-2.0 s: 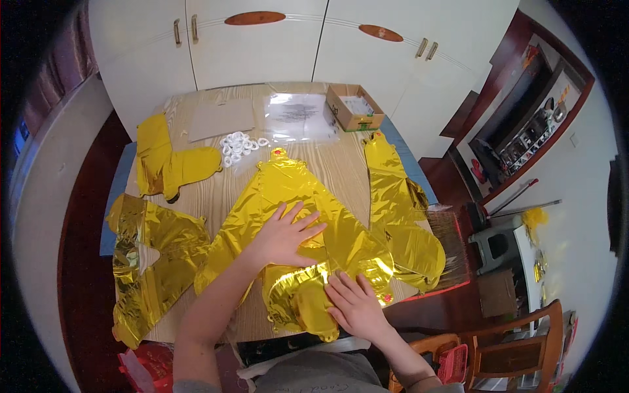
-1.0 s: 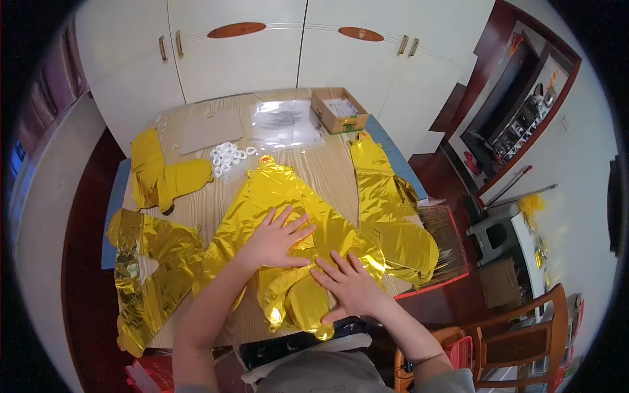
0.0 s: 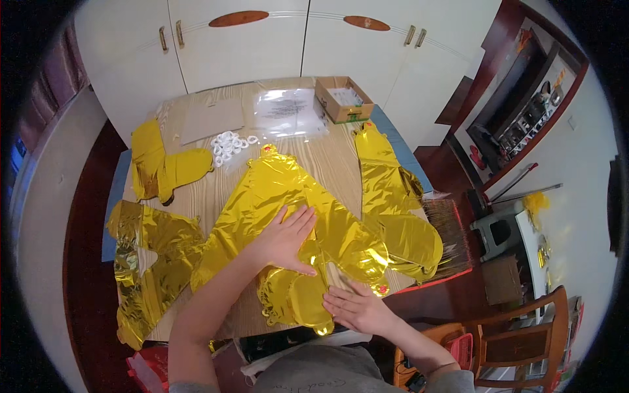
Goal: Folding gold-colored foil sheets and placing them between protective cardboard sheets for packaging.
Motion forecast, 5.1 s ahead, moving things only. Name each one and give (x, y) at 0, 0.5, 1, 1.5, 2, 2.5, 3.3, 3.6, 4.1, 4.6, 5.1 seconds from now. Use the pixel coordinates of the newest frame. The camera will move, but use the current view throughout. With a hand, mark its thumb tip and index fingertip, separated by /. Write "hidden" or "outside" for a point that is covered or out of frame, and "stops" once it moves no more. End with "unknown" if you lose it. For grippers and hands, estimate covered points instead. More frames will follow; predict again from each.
right hand: (336, 321)/(325, 303) (340, 321)/(332, 318) (325, 297)/(324, 278) (330, 278)/(334, 238) (348, 242)/(360, 224) (351, 250)/(365, 238) (365, 238)/(374, 220) (338, 247)/(345, 225) (283, 258)/(293, 249) (324, 248)/(320, 238) (321, 255)/(319, 239)

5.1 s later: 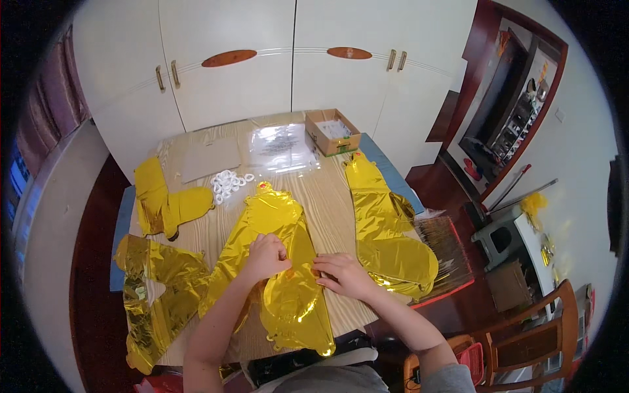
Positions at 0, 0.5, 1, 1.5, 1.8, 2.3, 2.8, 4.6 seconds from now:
left hand: (287, 264)/(280, 259) (285, 265)/(280, 260) (285, 265)/(279, 260) (285, 266)/(279, 262) (284, 266)/(279, 262) (291, 261)/(291, 242) (305, 262)/(310, 244) (304, 218)/(287, 192)
right hand: (319, 282)/(316, 267) (318, 282)/(316, 263) (318, 283)/(316, 263) (319, 279)/(316, 261) (319, 281)/(315, 260) (318, 283)/(315, 262) (317, 284)/(313, 264) (335, 294)/(326, 289)

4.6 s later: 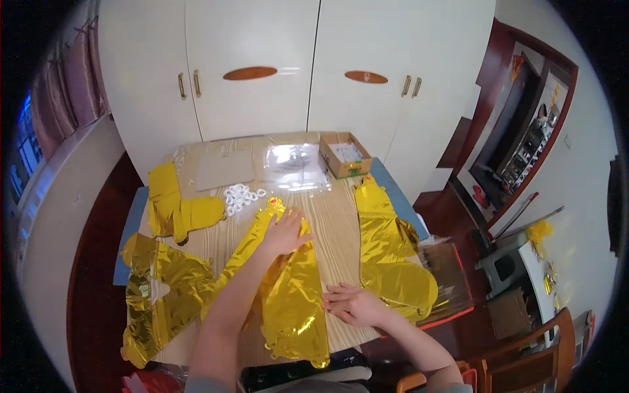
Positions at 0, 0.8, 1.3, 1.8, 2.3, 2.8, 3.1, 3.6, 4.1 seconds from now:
left hand: (312, 237)/(298, 211) (276, 297)/(262, 253) (283, 295)/(265, 255) (294, 306)/(295, 274) (299, 311)/(306, 283) unknown
right hand: (335, 312)/(327, 307) (301, 266)/(313, 240) (298, 269)/(312, 241) (326, 346)/(324, 320) (332, 362)/(325, 358) (331, 360)/(328, 353) (332, 324)/(329, 305) (307, 266)/(318, 243) (304, 270)/(312, 244)

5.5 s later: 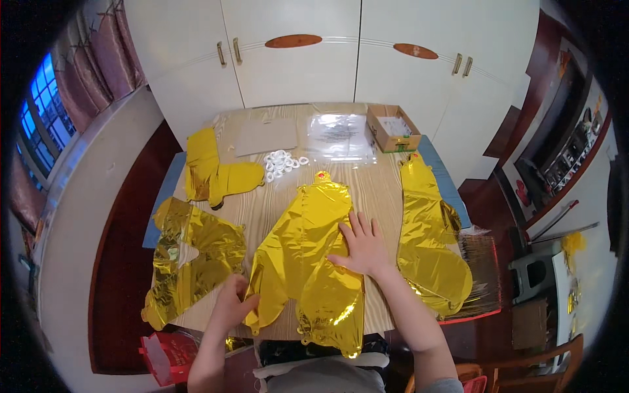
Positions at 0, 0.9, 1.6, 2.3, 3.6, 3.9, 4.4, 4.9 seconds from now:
gold foil letter balloon: (314, 263) (324, 260) stops
left hand: (258, 300)/(248, 283) (329, 299)/(322, 278) (302, 258)/(291, 231) (306, 245)/(304, 219) (304, 242)/(301, 211) (305, 245)/(301, 210) (303, 252)/(304, 201) unknown
right hand: (330, 258)/(344, 222) (336, 247)/(344, 225) (333, 269)/(324, 261) (334, 274)/(333, 273) (332, 266)/(326, 260) (332, 265)/(325, 259) (334, 265)/(328, 261) (308, 273)/(297, 257)

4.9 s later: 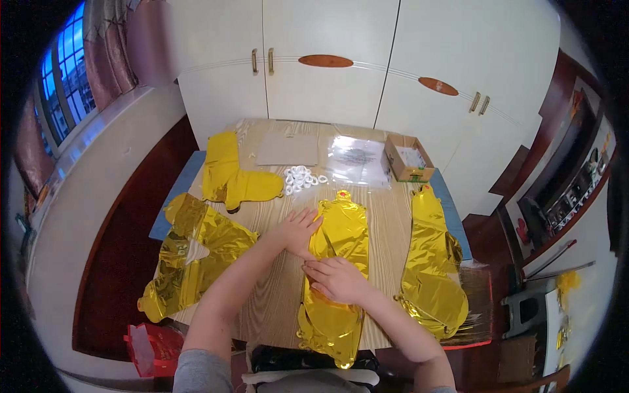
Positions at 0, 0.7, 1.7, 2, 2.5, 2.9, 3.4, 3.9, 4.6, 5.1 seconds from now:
right hand: (315, 287)/(307, 270) (314, 313)/(299, 299) (317, 330)/(298, 320) (318, 331)/(299, 320) (323, 310)/(309, 291) (334, 286)/(326, 268) (331, 287)/(323, 269) (328, 290)/(322, 269) (327, 298)/(325, 271) (326, 297)/(326, 271)

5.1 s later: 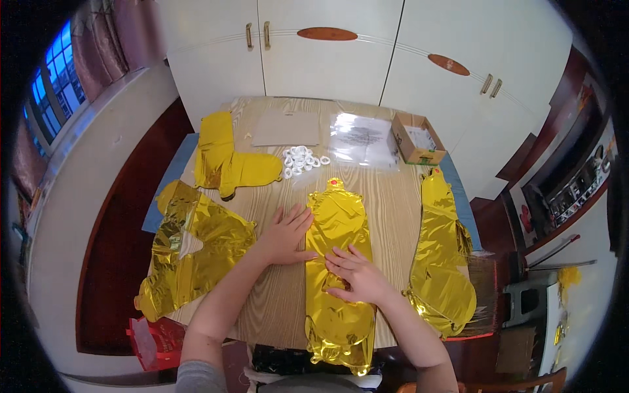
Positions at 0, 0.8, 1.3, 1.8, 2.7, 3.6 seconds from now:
left hand: (313, 256)/(309, 215) (310, 270)/(310, 217) (310, 280)/(309, 219) (312, 277)/(310, 219) (310, 276)/(308, 219) (314, 240)/(302, 210)
right hand: (330, 291)/(329, 263) (330, 292)/(329, 263) (327, 290)/(317, 272) (319, 302)/(305, 290) (319, 329)/(303, 319) (361, 217)/(362, 211)

